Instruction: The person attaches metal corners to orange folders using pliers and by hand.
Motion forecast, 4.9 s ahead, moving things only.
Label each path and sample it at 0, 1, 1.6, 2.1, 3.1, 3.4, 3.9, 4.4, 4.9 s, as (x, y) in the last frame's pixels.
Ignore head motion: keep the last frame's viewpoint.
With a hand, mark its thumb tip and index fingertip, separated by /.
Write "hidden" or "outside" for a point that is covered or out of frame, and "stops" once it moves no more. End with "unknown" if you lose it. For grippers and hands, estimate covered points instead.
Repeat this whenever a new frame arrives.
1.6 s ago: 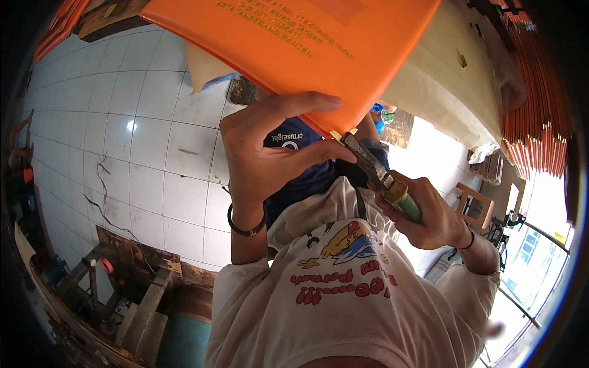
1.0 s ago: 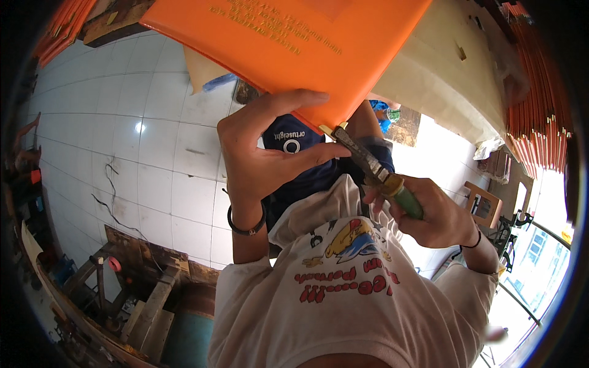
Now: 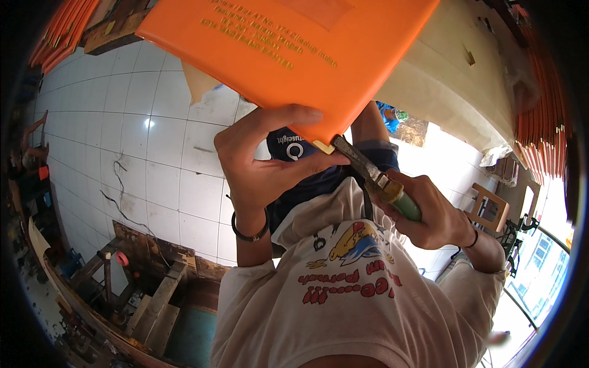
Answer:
orange folder with gold print: (296, 37) (301, 15) (303, 0) outside outside outside (321, 25) (370, 19) (374, 8)
green-handled pliers: (379, 180) (375, 177) (492, 125) (505, 107) (504, 107) (503, 105) (506, 108) (505, 109) (505, 114)
gold metal corner: (326, 148) (321, 142) (316, 143) (291, 140) (251, 128) (299, 145) (378, 180) (461, 110) (470, 75)
left hand: (339, 156)/(310, 115) (335, 149)/(305, 111) (321, 156)/(286, 95) (271, 122)/(256, 90) (192, 57)/(224, 12) (190, 79)/(214, 39) (261, 177)/(268, 148) (391, 126)/(470, 83) (434, 93)/(476, 58)
right hand: (394, 213)/(376, 177) (398, 230)/(369, 200) (491, 173)/(483, 136) (500, 122)/(505, 106) (498, 120)/(503, 113) (497, 120)/(502, 112) (500, 120)/(505, 113) (499, 122)/(505, 119) (498, 124)/(504, 121)

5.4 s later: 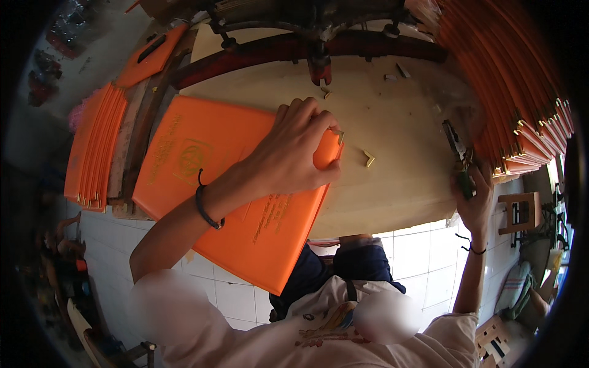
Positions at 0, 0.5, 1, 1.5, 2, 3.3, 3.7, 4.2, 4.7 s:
green-handled pliers: (460, 159) (424, 177) (423, 151) (427, 146) (426, 151) (410, 164) (412, 163) (406, 161) (405, 162)
gold metal corner: (341, 137) (348, 140) (351, 143) (350, 141) stops
left hand: (329, 163)/(333, 130) (347, 149)/(341, 136) (345, 156)/(339, 139) (348, 154)/(341, 135) (343, 153)/(332, 126) (351, 155)/(340, 131) (350, 156)/(338, 134) (347, 154)/(339, 135) (345, 153)/(342, 134)
right hand: (456, 179)/(463, 170) (436, 193)/(423, 184) (432, 182)/(423, 172) (449, 179)/(432, 160) (449, 180)/(439, 167) (432, 184)/(417, 168) (430, 182)/(423, 160) (430, 180)/(418, 168) (435, 180)/(414, 167)

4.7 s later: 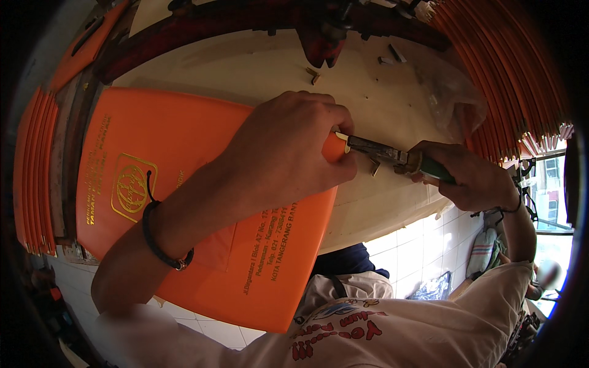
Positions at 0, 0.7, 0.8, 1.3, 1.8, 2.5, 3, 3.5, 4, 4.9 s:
green-handled pliers: (402, 159) (400, 157) (401, 157) (401, 156) (400, 156) (405, 157) (406, 156) (403, 155) (410, 160) (408, 169)
left hand: (344, 156)/(337, 130) (341, 153)/(340, 134) (342, 154)/(342, 132) (344, 156)/(346, 129) (345, 156)/(345, 133) (354, 152)/(351, 137) (354, 151)/(351, 136) (354, 156)/(348, 133) (347, 157)/(349, 133) (351, 163)/(344, 130)
right hand: (437, 180)/(413, 166) (440, 177)/(408, 165) (441, 184)/(410, 168) (438, 179)/(409, 163) (437, 177)/(414, 161) (439, 185)/(420, 171) (433, 188)/(415, 175) (418, 177)/(403, 158) (447, 193)/(422, 189) (425, 192)/(417, 183)

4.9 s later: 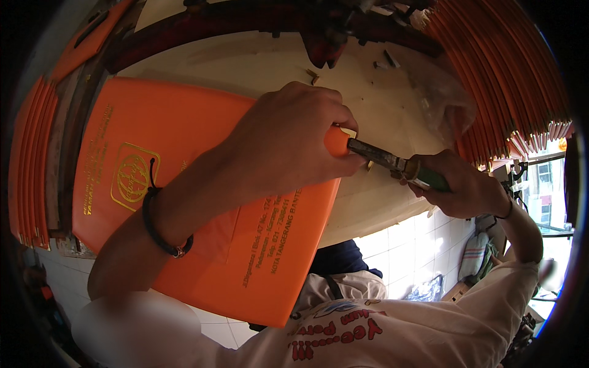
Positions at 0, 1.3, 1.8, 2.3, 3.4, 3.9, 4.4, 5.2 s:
orange folder with gold print: (204, 195) (192, 236) (174, 270) (169, 258) (164, 254) (181, 224) (177, 220) (171, 249)
green-handled pliers: (401, 167) (400, 109) (412, 118) stops
gold metal corner: (350, 134) (328, 235) (299, 281) (295, 271) (279, 290) (252, 298) (240, 289) (239, 308)
left hand: (348, 158)/(341, 127) (319, 254)/(325, 228) (277, 288)/(269, 278) (278, 286)/(261, 283) (200, 312)/(175, 283) (166, 282)/(162, 250) (153, 275)/(159, 242) (221, 318)/(212, 281)
right hand: (417, 189)/(409, 181) (399, 133)/(408, 104) (309, 296)/(302, 265) (296, 286)/(294, 262) (283, 301)/(281, 279) (253, 308)/(267, 286) (253, 291)/(263, 273) (256, 290)/(249, 285)

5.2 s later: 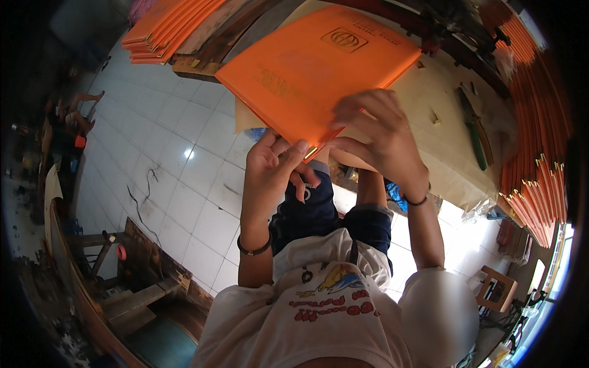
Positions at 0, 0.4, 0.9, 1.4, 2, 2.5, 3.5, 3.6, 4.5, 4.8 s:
orange folder with gold print: (316, 72) (313, 75) (311, 78) (307, 87) (305, 86) (305, 85) (301, 86) stops
green-handled pliers: (474, 124) (474, 124) (480, 122) (402, 199) (350, 199) (346, 196) (347, 199) stops
gold metal corner: (310, 152) (306, 160) (310, 161) (315, 163) stops
left hand: (302, 136)/(304, 128) (313, 160)/(294, 121) (315, 158)/(299, 131) (319, 175)/(307, 135) (317, 176)/(307, 136) (317, 177)/(309, 138) (319, 181)/(310, 144) stops
right hand: (335, 141)/(339, 124) (472, 137)/(483, 126) (483, 141)/(491, 133) (387, 218)/(386, 224) (349, 227)/(348, 222) (343, 224)/(356, 224) (346, 226)/(362, 226) (346, 226)/(361, 227) (354, 231)/(357, 213) (356, 232)/(362, 223)

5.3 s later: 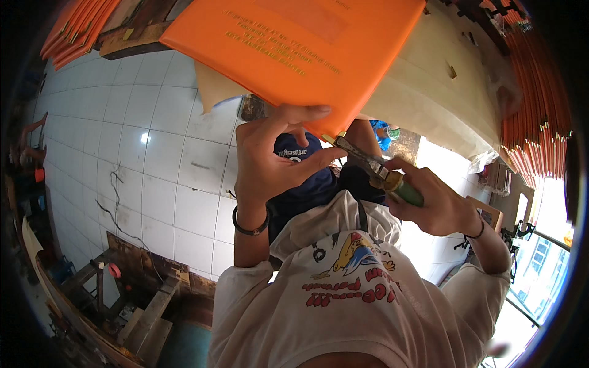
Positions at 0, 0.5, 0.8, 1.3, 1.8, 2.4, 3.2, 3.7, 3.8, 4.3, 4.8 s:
orange folder with gold print: (299, 35) (302, 31) (305, 35) (306, 29) (318, 13) (318, 12) (319, 15) (321, 18) (321, 18) (326, 18) (311, 19)
green-handled pliers: (381, 172) (383, 173) (384, 172) (381, 164) (411, 175) (473, 71) (495, 84) stops
gold metal corner: (330, 140) (331, 143) (332, 145) (329, 139) (316, 136) (302, 136) (308, 137) stops
left hand: (340, 156)/(322, 114) (342, 151)/(323, 115) (343, 153)/(323, 117) (338, 149)/(322, 114) (327, 141)/(301, 105) (301, 141)/(288, 142) (313, 133)/(297, 138) (324, 130)/(301, 139) (325, 130)/(301, 138) unknown
right hand: (394, 203)/(385, 188) (413, 215)/(383, 198) (401, 200)/(393, 184) (393, 196)/(383, 176) (427, 199)/(407, 184) (467, 85)/(477, 80) (357, 98)/(359, 74) stops

